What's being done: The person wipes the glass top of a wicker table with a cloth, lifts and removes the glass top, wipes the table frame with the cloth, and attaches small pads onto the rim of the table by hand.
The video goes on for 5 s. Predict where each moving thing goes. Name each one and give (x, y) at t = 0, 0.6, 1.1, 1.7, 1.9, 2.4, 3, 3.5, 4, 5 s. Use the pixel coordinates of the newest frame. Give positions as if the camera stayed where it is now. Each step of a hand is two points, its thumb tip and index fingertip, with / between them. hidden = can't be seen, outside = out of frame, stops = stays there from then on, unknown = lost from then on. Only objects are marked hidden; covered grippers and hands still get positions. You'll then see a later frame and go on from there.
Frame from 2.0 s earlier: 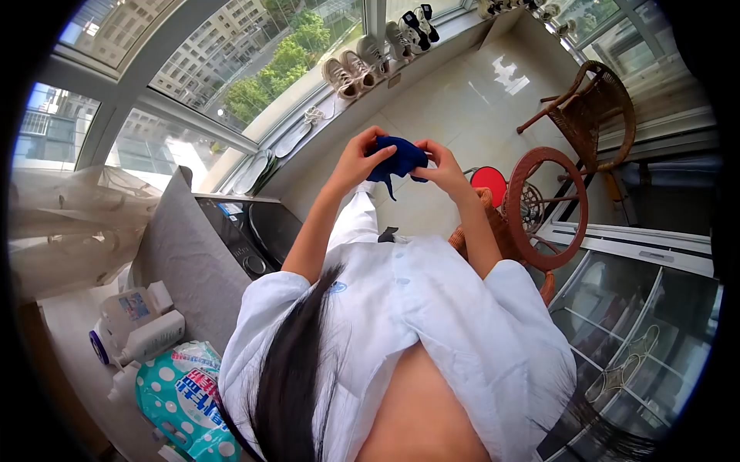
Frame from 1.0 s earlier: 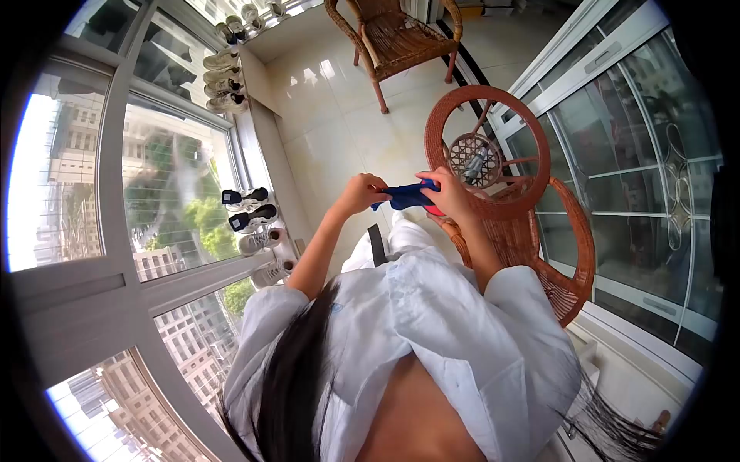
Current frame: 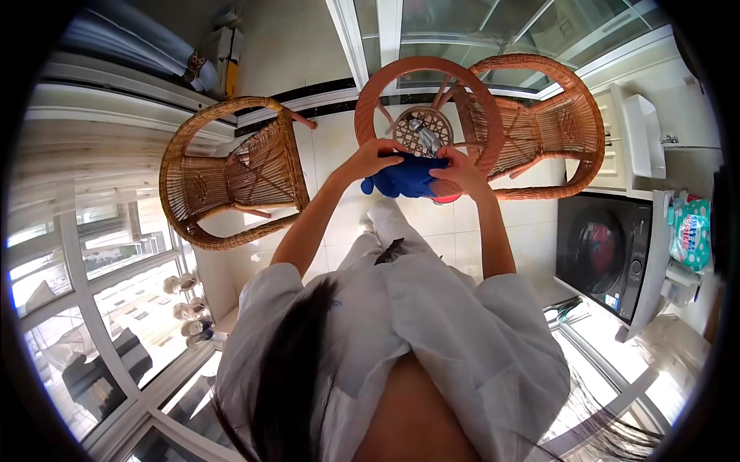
blue cloth: (406, 177) (431, 134) (430, 115) (398, 130) (402, 127) stops
brown wicker armchair: (243, 173) (243, 173) (243, 173) (243, 173) (243, 173) (243, 173) (265, 157) (259, 177) (298, 163) (309, 163)
left hand: (400, 161)/(407, 153) (393, 125)/(400, 118) (403, 82)/(408, 79) (366, 103)/(370, 103) (377, 97)/(381, 96) (401, 96)/(406, 94) (279, 104)/(280, 95) (253, 99)/(256, 92) (304, 91)/(302, 84) (309, 88)/(307, 84)
right hand: (430, 171)/(436, 161) (465, 146)/(467, 140) (470, 153)/(473, 150) (394, 171)/(398, 171) (413, 165)/(415, 168) (428, 159)/(435, 162) (285, 225)/(297, 236) (282, 220)/(293, 230) (325, 211)/(334, 220) (325, 213)/(332, 223)

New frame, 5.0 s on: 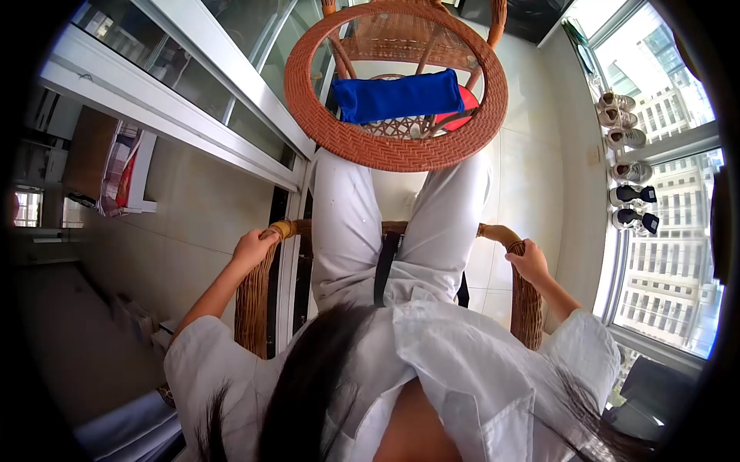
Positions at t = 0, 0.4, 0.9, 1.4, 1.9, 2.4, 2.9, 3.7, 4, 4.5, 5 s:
blue cloth: (398, 97) (398, 97) (396, 96) (391, 93) (364, 23) (321, 77) (334, 102) (421, 39) (428, 62) (427, 70) (407, 107)
brown wicker armchair: (391, 277) (392, 245) stops
left hand: (276, 233)/(265, 238) (294, 196)/(277, 194) (389, 109)/(390, 86) (382, 107)/(386, 83) (355, 29)/(358, 16) (322, 93)/(313, 76) (336, 117)/(321, 98) (418, 42)/(420, 26) (424, 70)/(434, 55) (416, 76)/(425, 61) (392, 124)/(404, 102)
right hand: (507, 256)/(520, 250) (505, 230)/(526, 229) (408, 104)/(406, 83) (406, 106)/(398, 83) (369, 23)/(372, 10) (326, 80)/(315, 67) (335, 104)/(320, 93) (434, 46)/(432, 28) (445, 71)/(443, 52) (444, 77)/(443, 56) (421, 117)/(421, 92)

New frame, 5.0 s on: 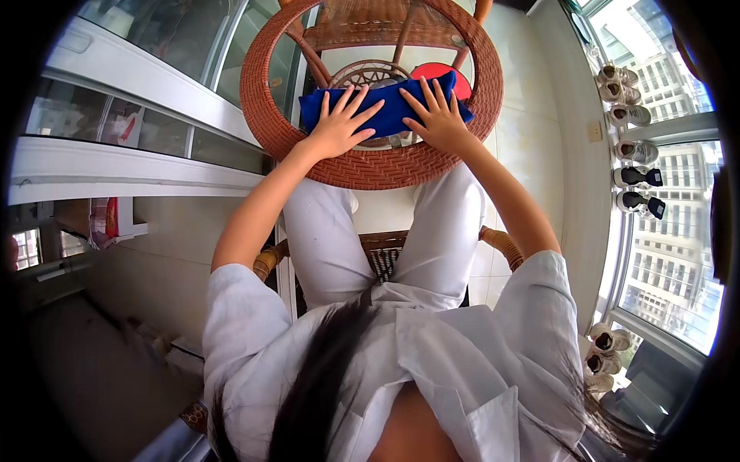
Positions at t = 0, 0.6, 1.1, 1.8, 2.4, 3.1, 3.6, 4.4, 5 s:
blue cloth: (387, 110) (381, 124) (385, 89) (338, 99) (379, 106) (388, 121) (458, 145) (447, 149) (447, 149)
left hand: (371, 132)/(382, 105) (319, 126)/(315, 100) (317, 88)/(304, 88) (306, 78)/(307, 87) (360, 95)/(350, 77) (366, 117)/(359, 101) (448, 158)/(435, 126) (381, 138)/(387, 111) (383, 139)/(382, 140)
right hand: (405, 122)/(402, 90) (437, 110)/(448, 92) (445, 79)/(463, 73) (359, 91)/(377, 76) (415, 91)/(394, 86) (411, 114)/(408, 108) (477, 132)/(480, 119) (404, 132)/(408, 128) (418, 131)/(419, 123)

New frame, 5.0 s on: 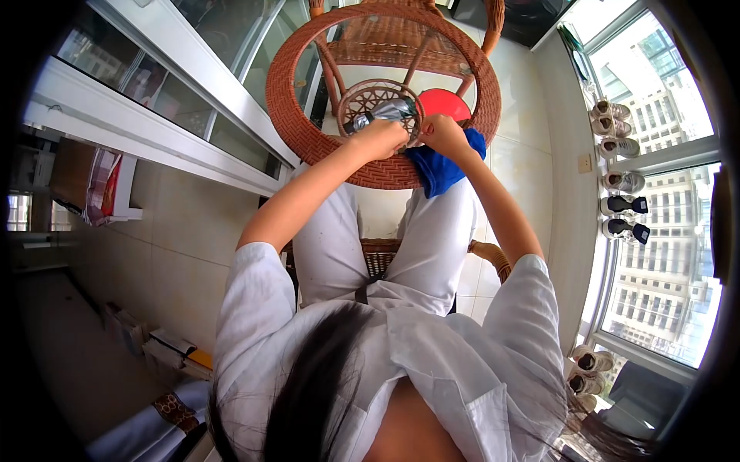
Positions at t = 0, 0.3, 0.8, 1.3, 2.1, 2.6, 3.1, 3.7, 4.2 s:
round glass table top: (383, 88) (383, 88) (383, 88) (383, 88) (383, 88) (383, 88) (390, 85) (388, 87) (397, 81)
left hand: (393, 146)/(392, 146) (392, 146)/(392, 147) (372, 121)/(370, 119) (339, 113)/(334, 103) (365, 124)/(363, 112) (394, 121)/(397, 111) (453, 126)/(454, 104) (457, 125)/(466, 94) (462, 120)/(472, 99)
right hand: (423, 143)/(424, 137) (446, 119)/(464, 108) (451, 97)/(459, 105) (464, 90)/(469, 97) (485, 91)/(479, 101) (499, 135)/(476, 127) (486, 115)/(464, 106) (472, 116)/(457, 107) (520, 127)/(514, 125)

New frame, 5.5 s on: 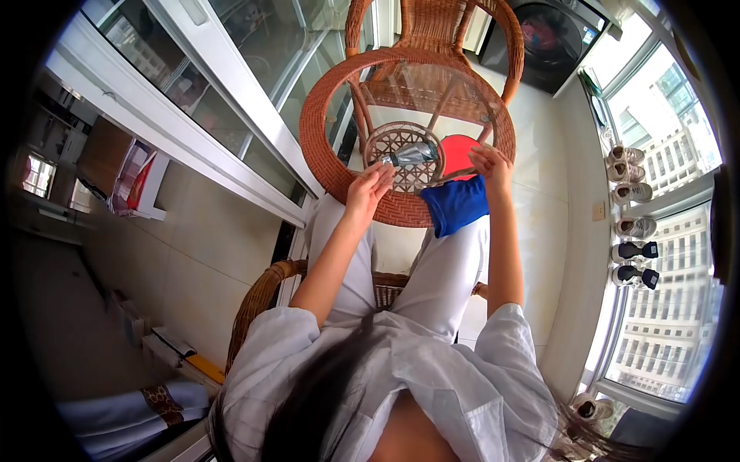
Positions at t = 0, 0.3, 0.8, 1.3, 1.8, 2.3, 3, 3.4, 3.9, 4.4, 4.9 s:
round glass table top: (419, 125) (412, 135) (441, 118) (524, 109) (553, 115) (540, 110) (419, 82) (415, 132) (405, 142) (406, 142) (407, 132)
left hand: (376, 172)/(381, 164) (376, 167)/(382, 158) (382, 178)/(390, 165) (455, 168)/(472, 164) (507, 188)/(518, 186) (517, 185)/(529, 191) (377, 92)/(389, 86) (347, 130)/(356, 126) (345, 167)/(351, 161) (351, 184)/(354, 176) (350, 180)/(346, 184)
right hand: (487, 149)/(482, 144) (487, 152)/(484, 151) (510, 126)/(508, 124) (575, 111)/(573, 111) (587, 112)/(591, 120) (571, 80)/(569, 84) (430, 86)/(433, 83) (373, 148)/(372, 138) (366, 180)/(366, 166) (375, 199)/(372, 182) (428, 207)/(467, 176)

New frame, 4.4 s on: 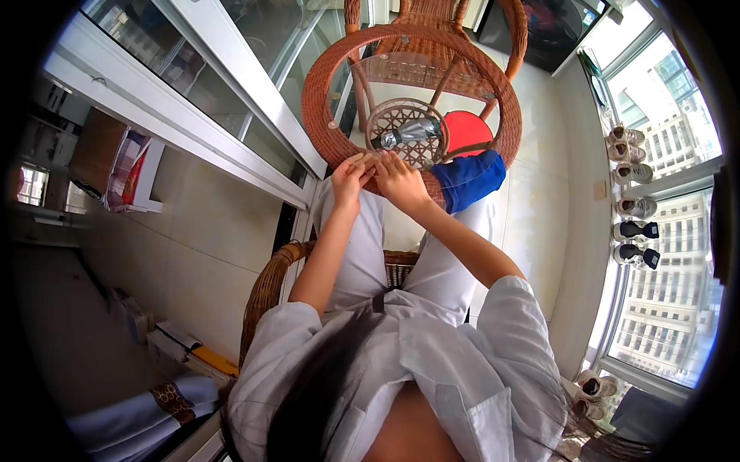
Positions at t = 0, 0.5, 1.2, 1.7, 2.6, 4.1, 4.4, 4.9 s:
round glass table top: (414, 118) (415, 108) (416, 107) (409, 98) (406, 104) (410, 104) stops
left hand: (360, 161)/(362, 153) (359, 158)/(354, 161) (358, 150)/(355, 154) (357, 150)/(354, 154) (361, 139)/(355, 146) (359, 131)/(354, 140) (363, 135)/(351, 132) (378, 149)/(360, 129)
right hand: (386, 176)/(382, 158) (440, 183)/(479, 152) (499, 116)/(504, 112) (428, 54)/(435, 51) (432, 47)/(442, 46) (504, 117)/(504, 110) (474, 165)/(484, 141) (462, 184)/(478, 152)

